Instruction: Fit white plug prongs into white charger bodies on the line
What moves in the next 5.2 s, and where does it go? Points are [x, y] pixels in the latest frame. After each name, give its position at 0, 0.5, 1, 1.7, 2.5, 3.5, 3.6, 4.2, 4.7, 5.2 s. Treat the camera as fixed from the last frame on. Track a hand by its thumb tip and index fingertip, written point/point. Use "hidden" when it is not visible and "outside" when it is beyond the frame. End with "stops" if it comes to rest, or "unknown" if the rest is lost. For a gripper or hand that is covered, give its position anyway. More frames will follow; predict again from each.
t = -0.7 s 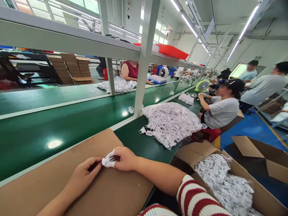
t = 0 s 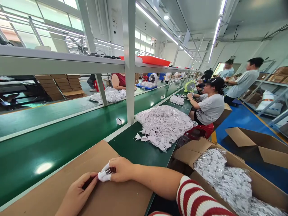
white charger body: [119, 121] [119, 121] [119, 121] [119, 121] [90, 194] outside outside [79, 213] [45, 180] [4, 201]
white plug prong piece: [108, 172] [108, 172] [108, 171] [113, 173] [105, 172] [85, 200] [84, 199] [90, 197] [46, 172] [1, 193]
left hand: [98, 178]/[99, 178] [98, 179]/[99, 177] [98, 178]/[100, 176] [103, 148]/[96, 143] [108, 184]/[111, 165] [109, 184]/[108, 187] [109, 184]/[108, 186] [111, 183]/[110, 182] [72, 162]/[68, 165] [73, 167]/[79, 147]
right hand: [105, 182]/[104, 175] [103, 183]/[102, 175] [109, 175]/[106, 173] [118, 172]/[115, 171] [114, 161]/[113, 157] [113, 176]/[108, 183] [113, 176]/[108, 183] [115, 174]/[111, 179] [137, 145]/[137, 136] [125, 149]/[122, 145]

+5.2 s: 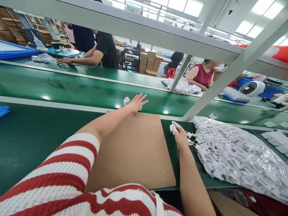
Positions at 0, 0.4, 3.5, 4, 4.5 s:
white plug prong piece: [173, 128] [167, 130] hidden hidden [162, 123]
left hand: [140, 111]/[147, 102] [142, 114]/[142, 112] unknown
right hand: [173, 128]/[171, 123] [164, 129]/[164, 125] [159, 126]/[161, 124] [161, 126]/[162, 121] [158, 124]/[160, 120]

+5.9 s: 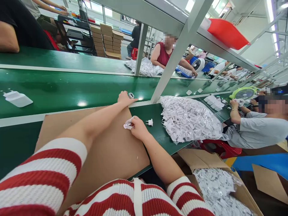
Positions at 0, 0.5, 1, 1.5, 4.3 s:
white charger body: [131, 95] [124, 123] [117, 131] [116, 130] hidden
white plug prong piece: [129, 125] [136, 118] [125, 128] [124, 127] hidden
left hand: [135, 100]/[129, 95] [124, 128]/[127, 123] [126, 133]/[125, 132] [126, 133]/[125, 133] unknown
right hand: [130, 128]/[126, 126] [135, 117]/[135, 115] [128, 129]/[123, 129] [130, 130]/[125, 132] unknown

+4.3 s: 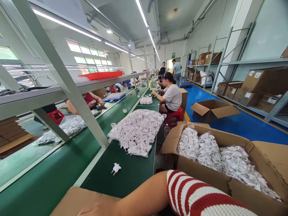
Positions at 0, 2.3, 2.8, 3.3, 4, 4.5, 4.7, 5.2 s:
white plug prong piece: [117, 169] [117, 169] [103, 181] [94, 210] outside outside outside outside

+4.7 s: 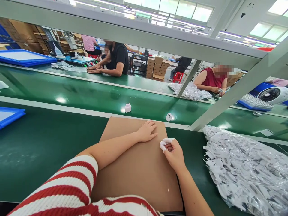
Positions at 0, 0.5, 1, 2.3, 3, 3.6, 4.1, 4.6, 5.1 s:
white charger body: [169, 117] [169, 117] [169, 116] [154, 141] [157, 140] [152, 139] [165, 144] [142, 107] [137, 106]
white plug prong piece: [164, 145] [164, 148] [169, 143] [166, 142] [163, 140] [160, 139] [165, 138] [141, 104] [135, 104]
handful of white plug prong pieces: hidden hidden hidden hidden hidden hidden hidden [216, 151] [203, 149]
left hand: [158, 135]/[157, 127] [158, 132]/[158, 126] [164, 115]/[163, 112] [160, 150]/[160, 144] [162, 146]/[161, 144] [162, 147]/[156, 145] [163, 145]/[161, 140] [145, 107]/[139, 104] [149, 107]/[144, 98]
right hand: [163, 145]/[163, 142] [160, 146]/[159, 144] [166, 141]/[165, 137] [166, 143]/[168, 139] [167, 140]/[164, 137] [167, 144]/[163, 145] [168, 138]/[171, 130] [225, 152]/[237, 151] [209, 147]/[219, 146]

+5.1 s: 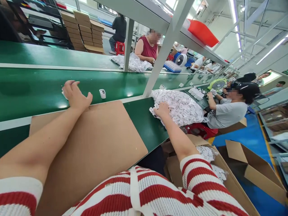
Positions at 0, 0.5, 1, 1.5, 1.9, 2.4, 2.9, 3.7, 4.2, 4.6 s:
white charger body: [65, 94] [49, 100] [49, 100] [49, 100] [49, 100] [49, 100] [49, 100] [49, 100] [49, 100] hidden
white charger body: [103, 94] [95, 95] [105, 126] [106, 123] [106, 123] [105, 122] [102, 118] [106, 124] [105, 124] [106, 123]
white plug prong piece: [61, 92] [45, 95] [45, 95] [45, 95] [45, 95] [45, 95] [45, 95] [45, 95] hidden hidden
white plug prong piece: hidden hidden [125, 116] [120, 118] [120, 119] [119, 118] [117, 121] [114, 122] stops
handful of white plug prong pieces: [153, 112] [143, 113] [148, 116] stops
left hand: [93, 92]/[79, 83] [104, 97]/[97, 89] [120, 129]/[108, 125] [115, 128]/[113, 123] [114, 127]/[113, 124] [113, 126]/[111, 115] [107, 123]/[108, 114] [115, 126]/[113, 126] [115, 126]/[113, 127] [116, 126]/[113, 125]
right hand: [155, 108]/[160, 105] [147, 119]/[144, 116] [126, 119]/[121, 113] [118, 120]/[117, 115] [119, 119]/[118, 119] [116, 116]/[118, 118] [114, 119]/[117, 119] [114, 122]/[111, 121] [117, 122]/[111, 122] [114, 122]/[111, 119]

